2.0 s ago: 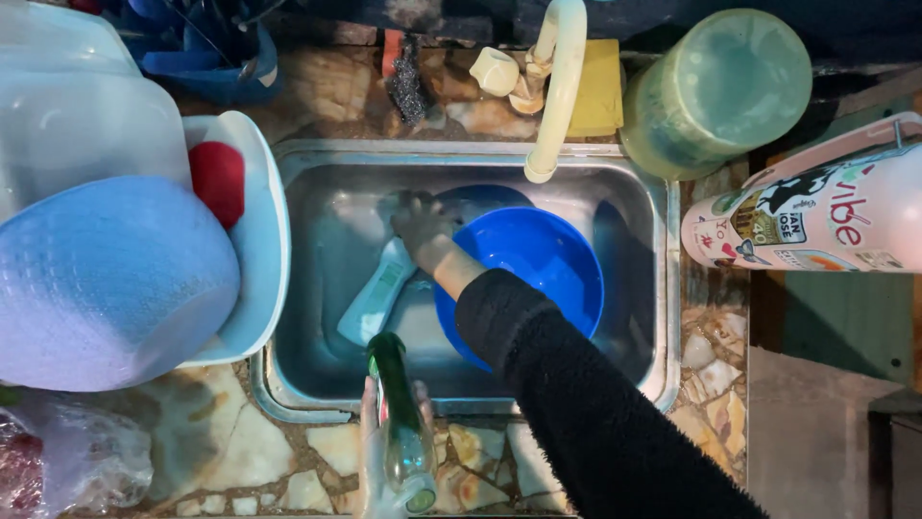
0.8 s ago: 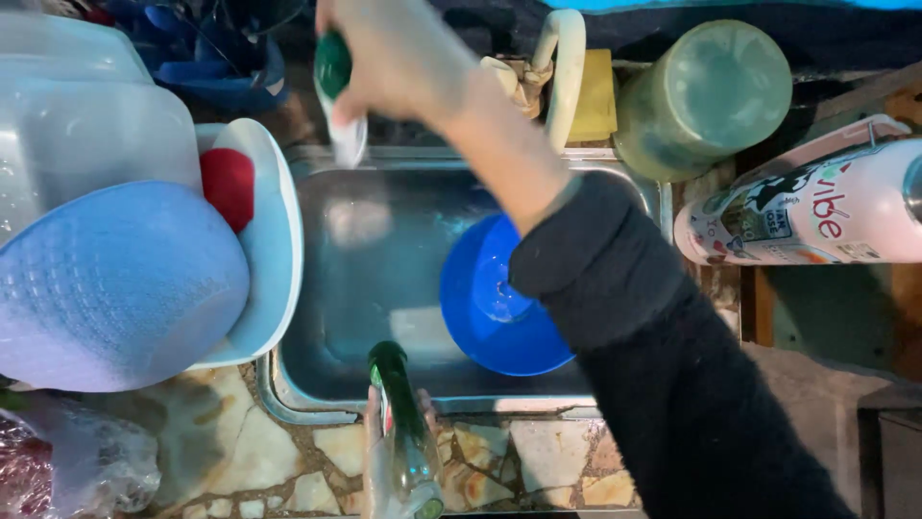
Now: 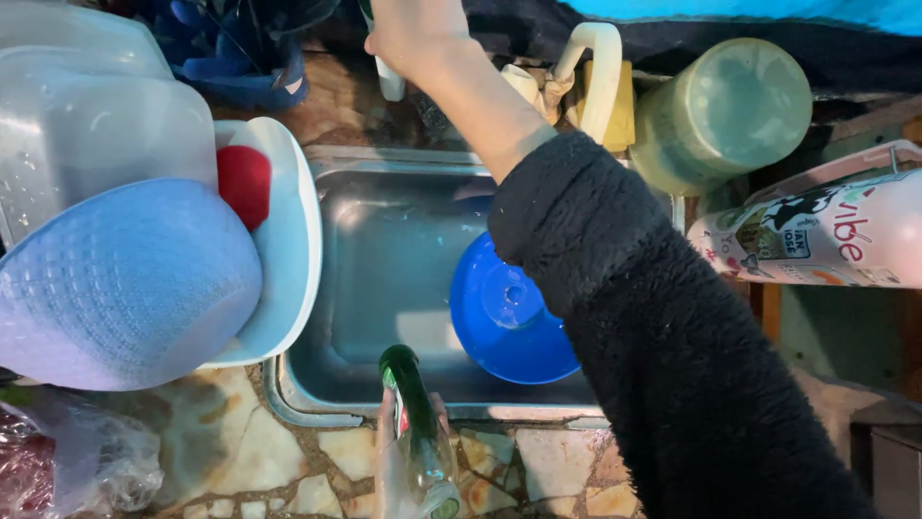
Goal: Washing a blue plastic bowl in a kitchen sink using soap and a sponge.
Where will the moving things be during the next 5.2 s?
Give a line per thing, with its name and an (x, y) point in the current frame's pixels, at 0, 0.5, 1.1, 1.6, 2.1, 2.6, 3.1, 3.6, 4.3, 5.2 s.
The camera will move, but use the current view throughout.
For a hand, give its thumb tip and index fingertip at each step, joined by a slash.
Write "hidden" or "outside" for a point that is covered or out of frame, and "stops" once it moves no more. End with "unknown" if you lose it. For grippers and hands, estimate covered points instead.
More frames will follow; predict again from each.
white bottle with green cap: (388, 61) (402, 45) stops
green dish soap bottle: (415, 428) (428, 406) (445, 322) (594, 371) (505, 327) (479, 321) (477, 323) (499, 333) (554, 308) (366, 62)
yellow and green sponge: (617, 107) (617, 107) (573, 261) (558, 294) (544, 327) (539, 329) (545, 293) (640, 342) (640, 342) (520, 294)
left hand: (384, 391)/(416, 389) (396, 387)/(437, 381) (502, 349)/(465, 297) (620, 373)/(565, 300) (555, 352)/(526, 311) (540, 337)/(491, 294) (419, 323)/(449, 294) (448, 312)/(477, 298) (479, 328)/(472, 328) (424, 103)/(320, 71)
right hand: (364, 44)/(381, 27) (666, 107)/(666, 96) (613, 250)/(596, 231) (547, 299)/(527, 299) (556, 298)/(530, 289) (554, 303)/(527, 291) (542, 312)/(544, 287) (540, 382)/(530, 329) (560, 329)/(585, 289) (510, 323)/(534, 270)

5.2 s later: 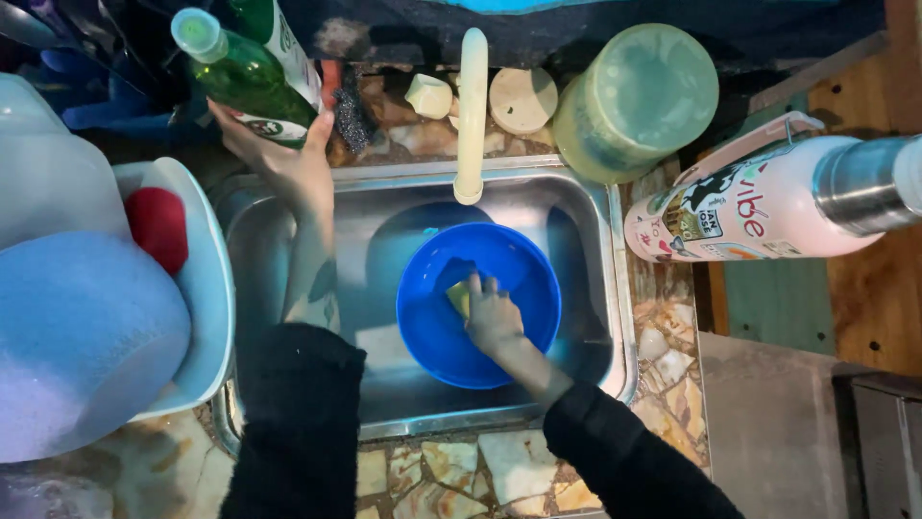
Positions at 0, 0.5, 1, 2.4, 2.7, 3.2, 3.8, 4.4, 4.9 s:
green dish soap bottle: (256, 89) (267, 106) stops
yellow and green sponge: (464, 297) (464, 248) (463, 223) (435, 279) (432, 272) (463, 355) (482, 357) (498, 265) (453, 248)
blue plastic bowl: (478, 306) (478, 306) (478, 306) (492, 297) (488, 300) (478, 307) (471, 312) (455, 304) (465, 308)
left hand: (331, 121)/(211, 103) (432, 90)/(411, 75) (415, 218)/(381, 201) (430, 322)/(406, 272) (426, 321)/(400, 281) (409, 283)/(407, 258) (405, 272)/(405, 247) (404, 250)/(419, 222) (415, 256)/(434, 226)
right hand: (460, 327)/(479, 271) (484, 239)/(466, 212) (480, 208)/(467, 193) (440, 287)/(433, 276) (435, 281)/(429, 269) (460, 367)/(453, 360) (488, 372)/(479, 367) (502, 282)/(506, 280) (479, 269)/(486, 269)

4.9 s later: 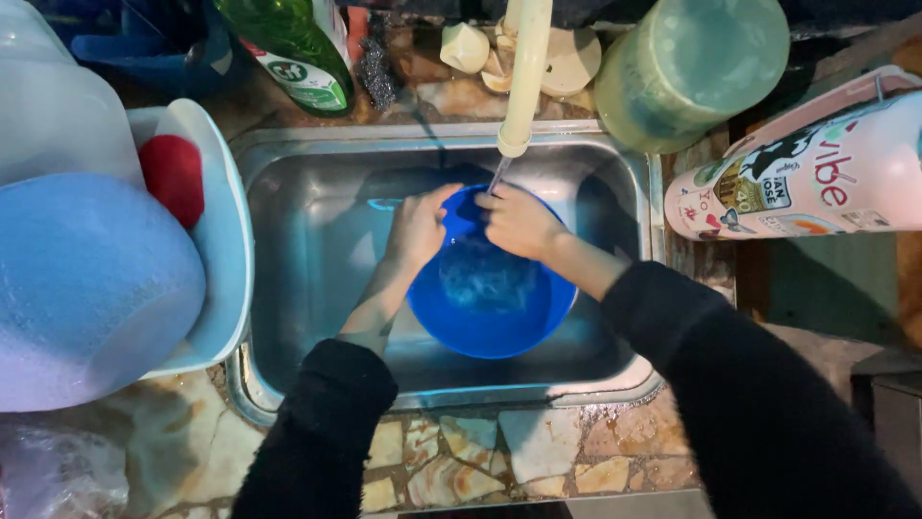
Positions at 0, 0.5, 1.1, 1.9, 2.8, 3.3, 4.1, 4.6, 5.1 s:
yellow and green sponge: (478, 209) (532, 272) (444, 228) (515, 193) (475, 316) (453, 280) (500, 218) (480, 235) (469, 287)
blue plastic bowl: (491, 271) (495, 246) (509, 244) (502, 257) (517, 254) (516, 250) (517, 261) (521, 263) (510, 259)
left hand: (439, 217)/(460, 185) (429, 217)/(424, 186) (377, 226)/(433, 194) (439, 216)/(454, 183) (449, 222)/(448, 190) (431, 224)/(447, 198) (442, 247)/(456, 196) (445, 248)/(458, 195) (442, 237)/(444, 198)
right hand: (504, 234)/(511, 234) (527, 300)/(527, 292) (444, 253)/(438, 235) (535, 224)/(530, 216) (478, 316)/(476, 306) (457, 276)/(462, 271) (514, 244)/(515, 243) (487, 263)/(491, 260) (479, 300)/(473, 288)

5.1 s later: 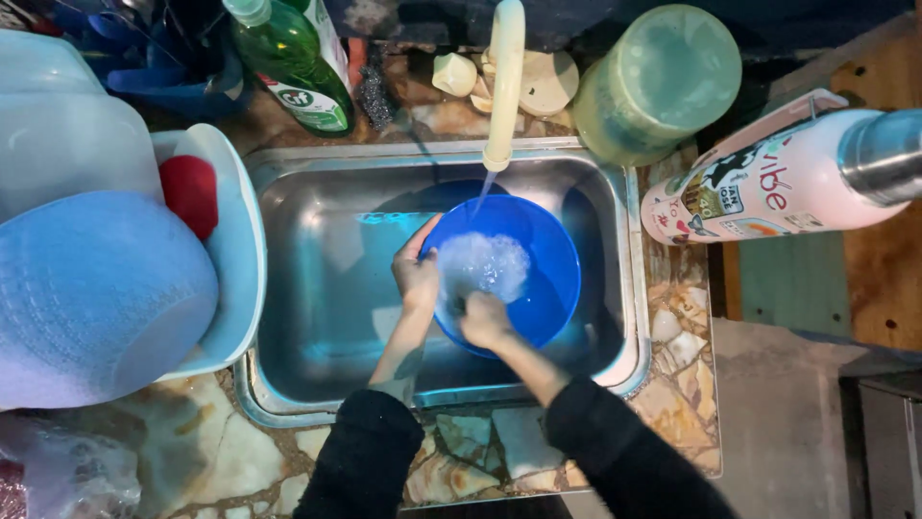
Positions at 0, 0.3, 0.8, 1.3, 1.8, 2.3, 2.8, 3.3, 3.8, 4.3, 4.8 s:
yellow and green sponge: (461, 303) (487, 342) (544, 314) (510, 240) (525, 226) (526, 281) (479, 249) (483, 281) (516, 300) (543, 71) (548, 78)
blue plastic bowl: (500, 275) (502, 277) (497, 274) (520, 317) (508, 314) (439, 290) (441, 301) (437, 310) (424, 312) (457, 253) (513, 269)
left hand: (435, 254)/(436, 218) (432, 254)/(435, 215) (525, 364)/(515, 340) (474, 312)/(487, 320) (422, 322)/(439, 321) (382, 328)/(404, 300) (401, 335)/(409, 315) (369, 325)/(385, 307) (348, 330)/(369, 311) (418, 275)/(432, 264) (470, 263)/(479, 240)
right hand: (471, 315)/(466, 304) (494, 362)/(483, 338) (548, 315)/(541, 303) (502, 282)/(476, 266) (530, 226)/(513, 218) (519, 308)/(519, 270) (483, 282)/(457, 254) (493, 296)/(480, 279) (520, 307)/(503, 301) (529, 116)/(532, 79) (467, 175)/(461, 172)

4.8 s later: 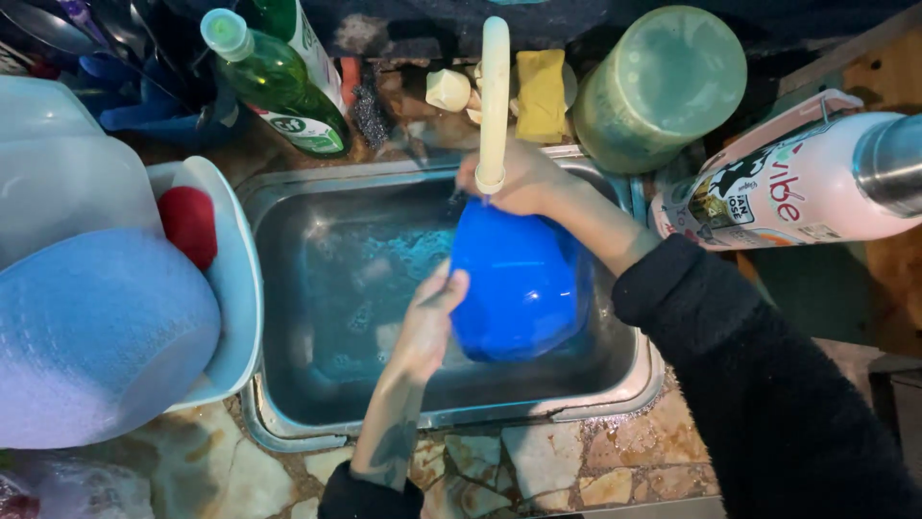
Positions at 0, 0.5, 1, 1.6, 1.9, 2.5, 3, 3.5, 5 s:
blue plastic bowl: (516, 281) (492, 252) (500, 227) (483, 257) (463, 261) (445, 270) (432, 264) (475, 257) (513, 304)
left hand: (472, 277)/(481, 252) (403, 237)/(435, 230) (406, 225)/(439, 216) (391, 261)/(423, 249) (373, 271)/(405, 257) (360, 289)/(389, 271) (349, 287)/(374, 268) (371, 252)/(404, 231) (428, 254)/(384, 191)
right hand: (466, 187)/(460, 184) (437, 113)/(430, 85) (525, 183)/(496, 178) (434, 119)/(436, 110) (430, 120)/(424, 98) (429, 116)/(400, 98) (413, 150)/(402, 130) (428, 231)/(413, 212) (447, 240)/(450, 226)

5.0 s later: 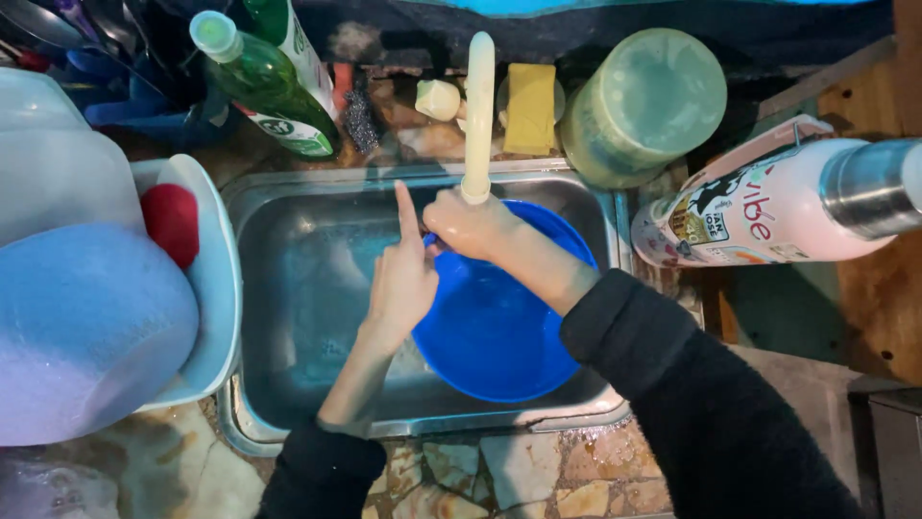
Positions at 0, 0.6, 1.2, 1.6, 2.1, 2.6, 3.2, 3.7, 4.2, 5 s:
blue plastic bowl: (504, 303) (489, 301) (498, 317) (498, 319) (501, 314) (507, 310) (495, 312) (503, 288) (508, 277) (482, 311)
left hand: (420, 252)/(378, 188) (409, 259)/(410, 220) (429, 250)/(423, 229) (430, 250)/(421, 217) (429, 249)/(416, 214) (449, 242)/(443, 217) (448, 245)/(440, 241) (447, 227)/(437, 223) (460, 250)/(457, 255) (422, 273)/(428, 264)
right hand: (439, 238)/(443, 225) (425, 135)/(424, 116) (447, 238)/(442, 227) (460, 234)/(460, 228) (454, 234)/(448, 222) (485, 229)/(494, 226) (511, 231)/(524, 233) (544, 234)/(550, 234) (556, 238)/(575, 247) (465, 236)/(470, 232)

